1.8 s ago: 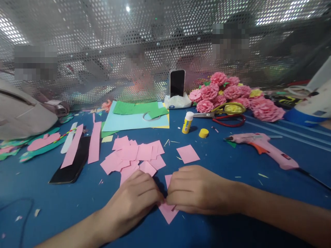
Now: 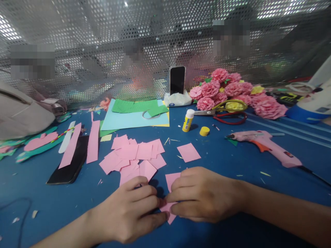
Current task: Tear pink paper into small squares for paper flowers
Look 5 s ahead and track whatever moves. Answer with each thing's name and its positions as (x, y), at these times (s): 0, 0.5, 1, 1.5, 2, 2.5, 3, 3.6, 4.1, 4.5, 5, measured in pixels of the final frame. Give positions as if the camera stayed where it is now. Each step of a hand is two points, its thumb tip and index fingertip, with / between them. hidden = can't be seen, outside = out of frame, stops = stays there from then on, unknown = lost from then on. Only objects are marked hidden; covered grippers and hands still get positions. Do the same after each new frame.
creased pink paper square: (169, 210) (169, 211) (166, 210) (169, 219) (168, 211) (169, 197) (170, 198) (172, 205) (171, 204) (170, 204) (169, 202)
left hand: (164, 214)/(168, 216) (163, 216)/(168, 216) (161, 220)/(165, 218) (160, 226)/(161, 223) (160, 231)/(159, 230) (156, 217)/(169, 210) (153, 206)/(167, 204) (155, 217)/(161, 212) (156, 215)/(163, 211) (152, 209)/(164, 205) (154, 207)/(162, 205)
right hand: (179, 215)/(174, 211) (179, 216)/(169, 210) (178, 218)/(171, 210) (167, 245)/(154, 201) (175, 231)/(182, 207) (173, 194)/(176, 195) (177, 195)/(175, 191) (178, 196)/(173, 204) (179, 194)/(174, 203) (174, 196)/(175, 196) (179, 195)/(171, 198)

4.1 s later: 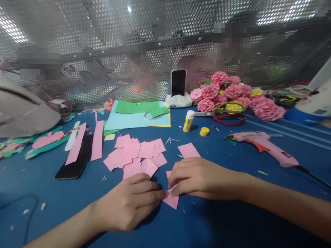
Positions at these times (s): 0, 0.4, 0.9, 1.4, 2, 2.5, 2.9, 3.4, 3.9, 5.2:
creased pink paper square: (172, 198) (171, 198) (170, 196) (171, 196) (171, 196) (172, 196) (171, 201) (169, 198) (170, 199) (170, 177)
flat pink paper square: (170, 177) (170, 177) (170, 177) (170, 177) (170, 177) (170, 177) (170, 177) (170, 177) (170, 177) (178, 184)
left hand: (158, 206)/(164, 204) (154, 200)/(165, 198) (156, 199)/(164, 199) (156, 202)/(163, 199) (155, 207)/(163, 202) (163, 213)/(174, 206) (162, 211)/(176, 204) (161, 212)/(176, 205) (164, 220)/(176, 214) (149, 190)/(165, 180)
right hand: (179, 188)/(174, 198) (175, 190)/(175, 191) (179, 189)/(171, 192) (178, 191)/(173, 192) (179, 194)/(173, 195) (186, 197)/(177, 198) (175, 213)/(167, 198) (174, 225)/(170, 191) (179, 199)/(185, 185) (178, 178)/(189, 179)

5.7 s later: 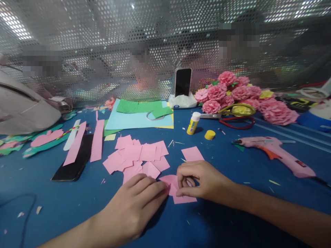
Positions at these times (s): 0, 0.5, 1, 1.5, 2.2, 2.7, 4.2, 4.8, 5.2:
creased pink paper square: (170, 184) (173, 189) (172, 195) (170, 192) (174, 197) (181, 205) (180, 201) (182, 203) (178, 198)
flat pink paper square: (184, 194) (184, 194) (184, 194) (184, 194) (184, 194) (184, 194) (176, 183) (178, 186) (172, 183)
left hand: (155, 203)/(172, 191) (163, 218)/(175, 204) (163, 217)/(175, 206) (160, 214)/(173, 204) (159, 220)/(175, 209) outside/(193, 242) (161, 215)/(177, 201) (161, 216)/(177, 205) (160, 217)/(180, 201)
right hand: (175, 196)/(183, 191) (174, 201)/(176, 185) (173, 203)/(181, 194) (175, 203)/(175, 196) (180, 204)/(184, 203) (180, 197)/(174, 197) (185, 201)/(190, 206) (186, 220)/(193, 203) (184, 193)/(186, 198)

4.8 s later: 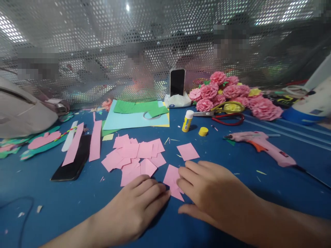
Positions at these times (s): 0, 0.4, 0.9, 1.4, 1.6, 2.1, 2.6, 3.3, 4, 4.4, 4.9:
creased pink paper square: (176, 193) (173, 189) (172, 187) (172, 187) (172, 187) (172, 187) (173, 188) (172, 183) (176, 184) (174, 184) (168, 184)
flat pink paper square: (173, 177) (167, 174) (164, 171) (164, 171) (164, 171) (164, 171) (164, 171) (164, 171) (164, 171) (164, 171) (165, 174)
left hand: (157, 206)/(172, 195) (157, 206)/(175, 192) (156, 210)/(174, 192) (157, 207)/(173, 191) (157, 207)/(174, 192) (158, 206)/(174, 193) (157, 208)/(176, 194) (158, 204)/(175, 189) (160, 209)/(175, 194) (158, 205)/(175, 194) (151, 200)/(163, 197)
right hand: (181, 209)/(187, 192) (178, 184)/(180, 188) (178, 184)/(177, 185) (178, 182)/(177, 183) (178, 182)/(178, 183) (177, 181)/(177, 182) (178, 180)/(178, 181) (183, 192)/(180, 190) (183, 186)/(179, 182) (178, 181)/(180, 183) (174, 186)/(177, 187)

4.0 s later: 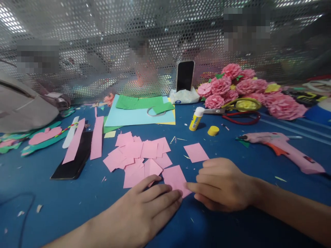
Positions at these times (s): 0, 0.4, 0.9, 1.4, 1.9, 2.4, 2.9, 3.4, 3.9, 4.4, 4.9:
creased pink paper square: (185, 191) (183, 191) (177, 191) (179, 203) (177, 204) (176, 202) (176, 202) (177, 202) (177, 201) (179, 199) (180, 205)
left hand: (167, 220)/(184, 202) (165, 215)/(184, 203) (158, 211)/(171, 206) (165, 224)/(183, 208) (163, 218)/(177, 205) (159, 211)/(173, 207) (158, 212)/(175, 203) (159, 209)/(178, 203) (157, 211)/(175, 205) (159, 226)/(180, 215) (163, 232)/(180, 221)
right hand: (194, 194)/(189, 189) (187, 188)/(189, 189) (183, 194)/(186, 195) (186, 197)/(184, 197) (174, 196)/(177, 196) (179, 197)/(182, 199) (183, 196)/(186, 198) (183, 197)/(183, 198) (180, 194)/(181, 194) (183, 190)/(181, 194) (183, 195)/(181, 197)

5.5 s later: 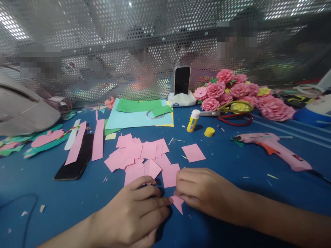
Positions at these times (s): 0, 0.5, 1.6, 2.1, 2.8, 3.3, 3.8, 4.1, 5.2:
creased pink paper square: (177, 203) (177, 202) (175, 193) (176, 203) (173, 199) stops
left hand: (161, 219)/(175, 213) (156, 213)/(171, 209) (163, 226)/(174, 212) (163, 228)/(179, 211) (164, 220)/(179, 207) (166, 219)/(181, 207) (167, 219)/(181, 207) (169, 217)/(181, 207) (167, 220)/(182, 212)
right hand: (179, 195)/(183, 199) (182, 199)/(188, 205) (183, 200)/(185, 205) (184, 197)/(181, 201) (177, 193)/(177, 195) (177, 192)/(177, 193) (176, 192)/(177, 193) (174, 193)/(176, 193) (184, 199)/(181, 202)

